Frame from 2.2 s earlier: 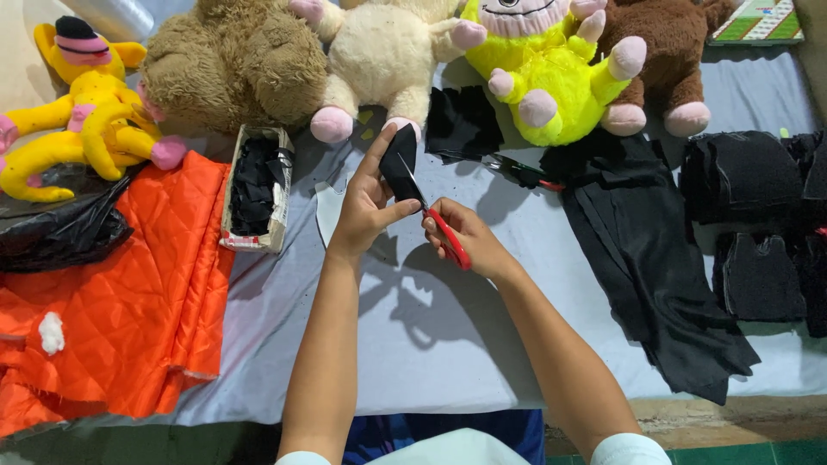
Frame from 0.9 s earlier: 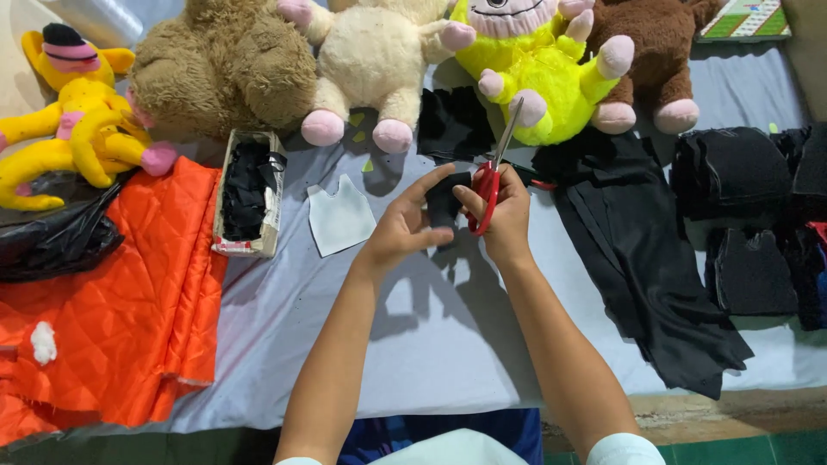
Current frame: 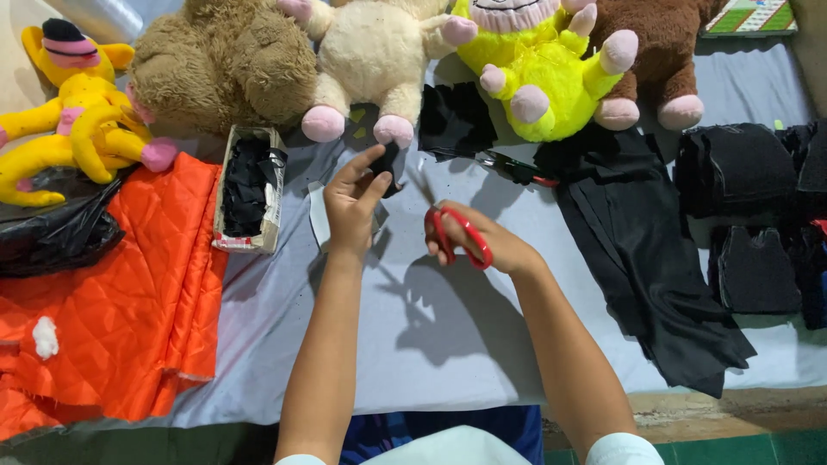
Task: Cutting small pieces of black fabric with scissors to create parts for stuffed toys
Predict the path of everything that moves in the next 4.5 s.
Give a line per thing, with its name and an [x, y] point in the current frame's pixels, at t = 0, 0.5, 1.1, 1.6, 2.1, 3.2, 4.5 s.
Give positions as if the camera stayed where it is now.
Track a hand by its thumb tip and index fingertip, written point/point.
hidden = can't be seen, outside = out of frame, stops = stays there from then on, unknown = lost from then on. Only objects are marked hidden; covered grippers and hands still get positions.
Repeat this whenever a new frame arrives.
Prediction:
red-handled scissors: [442, 217] [429, 222] [430, 217] [428, 216] [440, 208] [483, 165] [572, 151]
small black fabric piece: [386, 168] [393, 178] [393, 179] [392, 176] [387, 172] [432, 202] hidden
small cardboard box of black scraps: [249, 189] [249, 189] [249, 189] [249, 189] [249, 189] [249, 189] [398, 189]
left hand: [385, 174]/[377, 150] [394, 181]/[380, 148] [399, 185]/[383, 150] [398, 183]/[382, 149] [392, 183]/[373, 146] [389, 179]/[389, 154] [450, 199]/[445, 197]
right hand: [440, 215]/[430, 237] [421, 231]/[422, 237] [416, 226]/[422, 230] [416, 227]/[424, 231] [431, 217]/[434, 222] [447, 189]/[465, 176] [532, 150]/[554, 152]

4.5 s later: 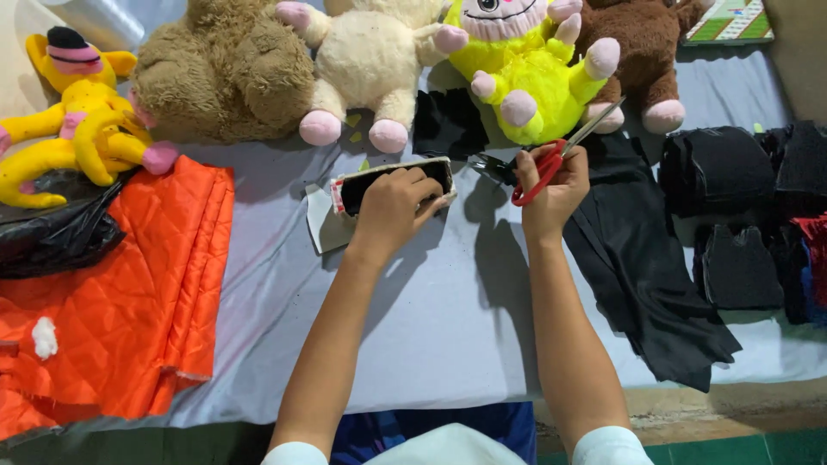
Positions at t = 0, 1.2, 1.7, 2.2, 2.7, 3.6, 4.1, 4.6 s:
red-handled scissors: [558, 151] [474, 110] [457, 121] [457, 121] [448, 125] [437, 134] [452, 125] [431, 150]
small black fabric piece: hidden [405, 147] [415, 150] [416, 149] [411, 156] [400, 164] [381, 155] [387, 159]
left hand: [443, 199]/[438, 197] [402, 159]/[405, 138] [411, 159]/[409, 129] [405, 151]/[399, 119] [406, 154]/[402, 125] [390, 145]/[386, 120] [370, 137]/[370, 112] [372, 137]/[369, 108]
right hand: [520, 150]/[541, 153] [432, 147]/[456, 124] [421, 154]/[440, 129] [420, 156]/[438, 127] [416, 158]/[431, 133] [413, 170]/[421, 145] [411, 158]/[431, 132] [392, 175]/[411, 153]

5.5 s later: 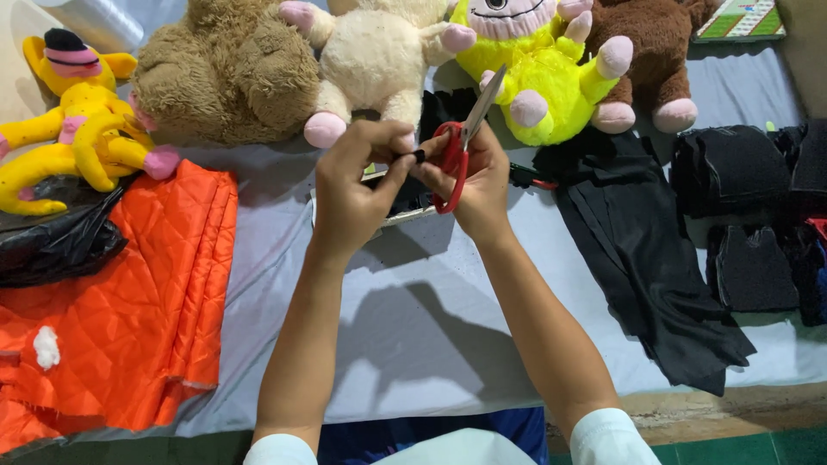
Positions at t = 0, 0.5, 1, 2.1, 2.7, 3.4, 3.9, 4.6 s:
red-handled scissors: [463, 142] [501, 114] [506, 113] [467, 127] [448, 137] [448, 173] [458, 157] [467, 198]
small black fabric piece: [417, 158] [437, 157] [439, 161] [417, 162] [384, 142] [436, 209] [439, 211] [380, 150]
left hand: [410, 152]/[410, 126] [428, 180]/[428, 170] [437, 184]/[430, 177] [423, 173]/[429, 151] [385, 131]/[380, 129] [429, 226]/[420, 205] [439, 224]/[436, 214] [374, 159]/[375, 128]
right hand: [417, 168]/[441, 135] [449, 139]/[473, 119] [457, 138]/[479, 115] [421, 155]/[448, 132] [410, 171]/[428, 144] [437, 225]/[432, 192] [442, 201]/[446, 168] [457, 220]/[459, 206]

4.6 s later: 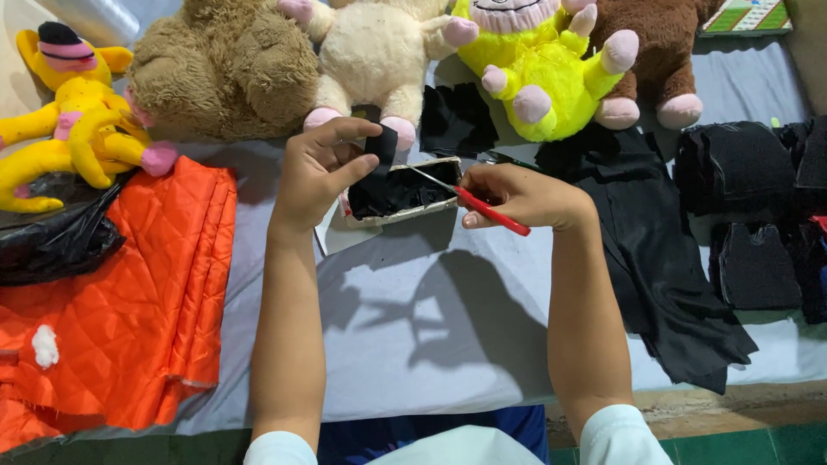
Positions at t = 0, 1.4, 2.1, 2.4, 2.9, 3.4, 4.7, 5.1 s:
red-handled scissors: [468, 196] [480, 199] [459, 143] [461, 139] [466, 137] [462, 153] [468, 201] [472, 203]
small black fabric piece: [380, 147] [392, 201] [417, 203] [418, 198] [426, 194] [418, 184] [400, 201] [398, 203]
left hand: [374, 156]/[375, 125] [392, 207]/[404, 170] [424, 192]/[394, 164] [428, 183]/[401, 165] [420, 192]/[417, 182] [413, 182]/[430, 164] [412, 202]/[421, 165] [405, 204]/[414, 167]
right hand: [458, 218]/[460, 204] [472, 217]/[491, 225] [434, 185]/[439, 168] [432, 186]/[440, 163] [442, 179]/[449, 151] [449, 182]/[452, 172] [458, 215]/[467, 226] [467, 223]/[481, 229]

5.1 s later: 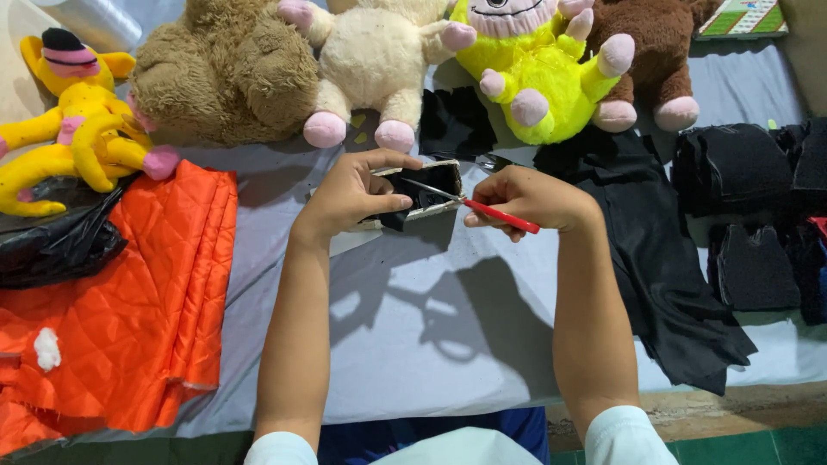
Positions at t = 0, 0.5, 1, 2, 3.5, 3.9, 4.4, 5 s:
red-handled scissors: [472, 204] [513, 181] [468, 149] [462, 143] [493, 203] [476, 152] [475, 135] [463, 198]
small black fabric piece: [398, 204] [389, 214] [403, 195] [415, 190] [380, 207] [416, 203] [433, 181] [375, 149]
left hand: [405, 205]/[414, 168] [403, 219]/[412, 171] [420, 196]/[396, 184] [413, 191]/[425, 176] [388, 216]/[403, 177] [435, 198]/[427, 126] [435, 194]/[432, 140] [382, 162]/[381, 137]
right hand: [466, 224]/[480, 229] [501, 199]/[510, 206] [440, 172]/[447, 176] [446, 169]/[448, 167] [481, 218]/[493, 223] [452, 191]/[458, 177] [441, 180]/[453, 154] [449, 210]/[452, 221]

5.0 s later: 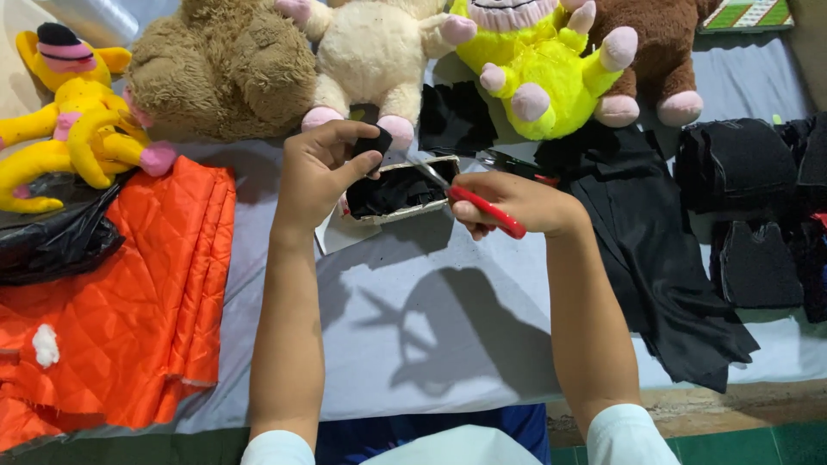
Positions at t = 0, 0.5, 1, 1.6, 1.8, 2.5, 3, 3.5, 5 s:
red-handled scissors: [463, 195] [450, 199] [457, 196] [479, 153] [463, 139] [472, 130] [464, 131] [457, 141] [456, 155]
small black fabric piece: [373, 146] [395, 174] [392, 179] [388, 192] [409, 191] [420, 176] [417, 183] [421, 187] [427, 184]
left hand: [381, 158]/[380, 133] [406, 184]/[407, 150] [395, 188]/[398, 150] [405, 203]/[404, 129] [437, 201]/[429, 123] [421, 177]/[422, 131] [411, 165]/[419, 123] [419, 174]/[426, 131] [405, 189]/[421, 185]
right hand: [449, 207]/[452, 219] [439, 214]/[438, 221] [450, 214]/[460, 224] [457, 176]/[461, 178] [431, 182]/[438, 165] [429, 177]/[444, 149] [427, 169]/[437, 152] [424, 189]/[433, 167] [438, 194]/[445, 183]

